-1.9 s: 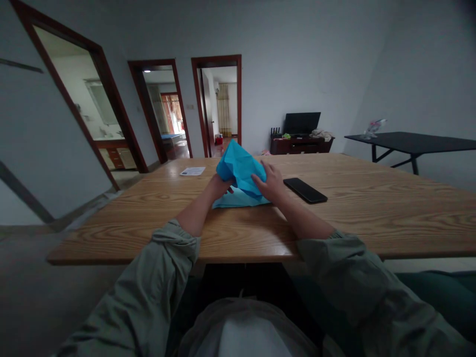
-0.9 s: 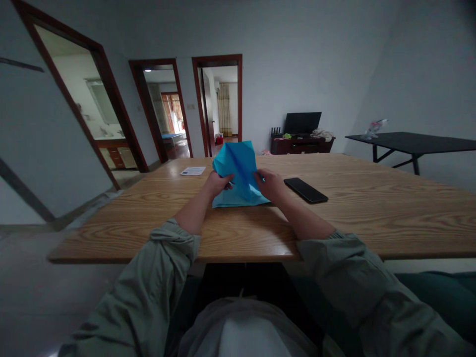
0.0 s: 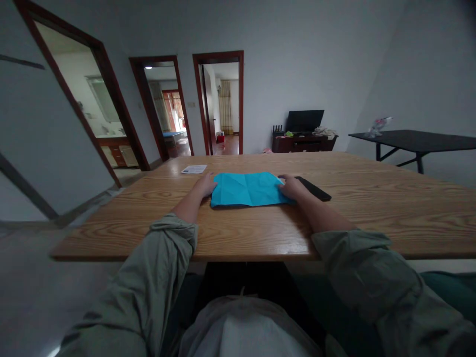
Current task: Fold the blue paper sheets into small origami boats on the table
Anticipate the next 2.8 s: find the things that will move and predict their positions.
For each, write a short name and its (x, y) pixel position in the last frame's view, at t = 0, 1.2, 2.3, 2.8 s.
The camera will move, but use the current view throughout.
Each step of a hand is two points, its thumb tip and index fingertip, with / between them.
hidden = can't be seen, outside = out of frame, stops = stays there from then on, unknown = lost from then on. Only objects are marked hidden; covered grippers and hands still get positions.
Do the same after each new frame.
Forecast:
right hand: (279, 187)/(278, 179) (251, 194)/(252, 186) (266, 193)/(268, 186) (262, 185)/(259, 182)

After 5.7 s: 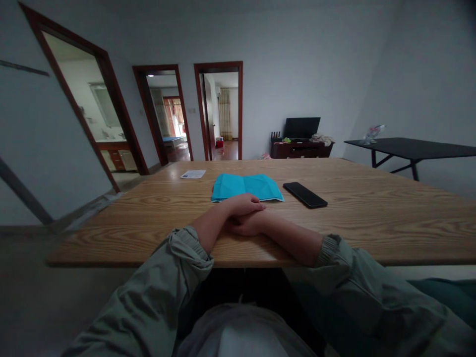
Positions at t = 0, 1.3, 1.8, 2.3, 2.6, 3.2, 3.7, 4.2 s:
left hand: (266, 208)/(260, 213) (259, 206)/(258, 208) (251, 201)/(254, 204) (239, 193)/(240, 192) (228, 203)/(227, 192) (224, 201)/(225, 191) (224, 191)/(225, 188) (217, 174)/(220, 173)
right hand: (229, 230)/(222, 220) (232, 228)/(224, 212) (235, 226)/(230, 212) (245, 208)/(242, 209) (263, 199)/(259, 192) (260, 202)/(260, 190) (257, 198)/(258, 187) (264, 184)/(274, 170)

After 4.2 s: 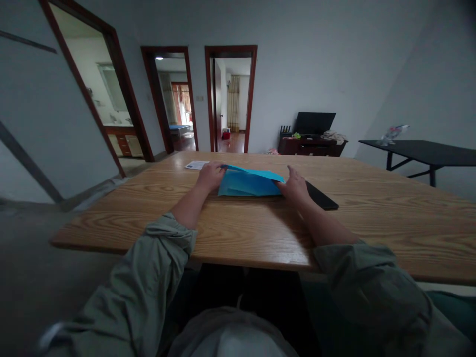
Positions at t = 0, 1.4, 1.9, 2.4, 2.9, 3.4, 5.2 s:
bright blue paper sheet: (251, 179) (267, 199) (269, 198) (260, 208) (257, 214) (259, 212) (255, 195)
left hand: (225, 168)/(227, 166) (236, 221)/(240, 221) (236, 198)/(232, 186) (245, 203)/(242, 191) (255, 199)/(262, 191) (246, 207)/(245, 194) unknown

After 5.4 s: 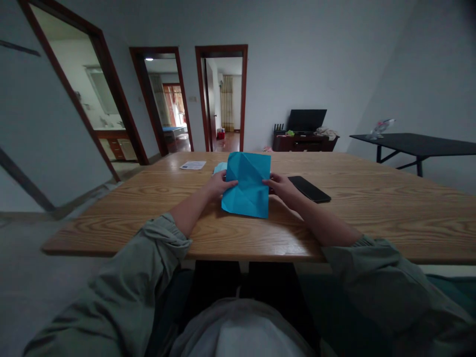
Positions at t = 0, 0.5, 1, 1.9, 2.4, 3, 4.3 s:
bright blue paper sheet: (248, 184) (250, 183) (250, 182) (250, 194) (249, 197) (245, 193) (248, 184)
left hand: (239, 183)/(237, 175) (241, 182)/(240, 176) (239, 182)/(238, 179) (238, 189)/(238, 177) (242, 191)/(241, 191) (246, 181)/(246, 179) (233, 178)/(234, 173)
right hand: (262, 181)/(263, 181) (261, 182)/(258, 183) (261, 184)/(257, 183) (266, 187)/(260, 185) (261, 188)/(257, 172) (254, 184)/(253, 174) (263, 180)/(261, 178)

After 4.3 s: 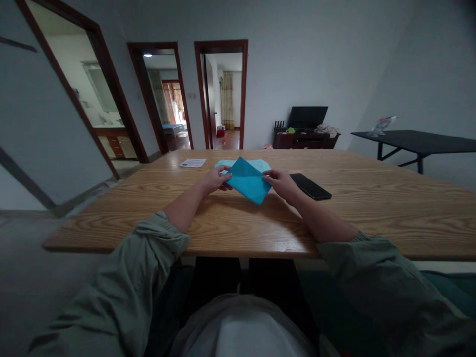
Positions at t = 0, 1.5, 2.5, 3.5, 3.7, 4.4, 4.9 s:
bright blue paper sheet: (248, 180) (207, 156) (253, 195) (242, 195) (239, 194) (243, 197) (244, 198)
left hand: (233, 174)/(234, 170) (213, 143)/(214, 144) (240, 207)/(245, 193) (238, 199)/(236, 184) (232, 195)/(227, 178) (240, 196)/(243, 193) (242, 199)/(244, 199)
right hand: (263, 177)/(261, 175) (259, 185)/(259, 180) (269, 183)/(269, 175) (254, 198)/(245, 194) (254, 201)/(247, 194) (254, 203)/(248, 196) (253, 203)/(245, 192)

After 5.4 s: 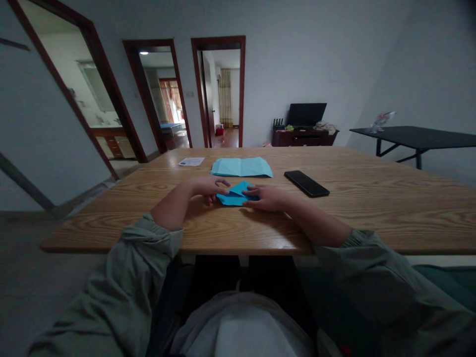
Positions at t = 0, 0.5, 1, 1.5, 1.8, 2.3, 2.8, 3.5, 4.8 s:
bright blue paper sheet: (238, 195) (238, 194) (238, 195) (242, 195) (234, 191) (253, 196) (253, 195) (253, 196) (247, 198)
left hand: (229, 194)/(230, 187) (226, 199)/(231, 191) (222, 205)/(228, 199) (246, 189)/(246, 181) (270, 198)/(262, 184) (254, 203)/(251, 192) unknown
right hand: (244, 206)/(242, 192) (245, 207)/(242, 192) (248, 203)/(243, 194) (249, 203)/(244, 196) (250, 204)/(241, 196) (265, 176)/(263, 178) (266, 197)/(259, 189) (274, 206)/(264, 195) (259, 191)/(260, 192)

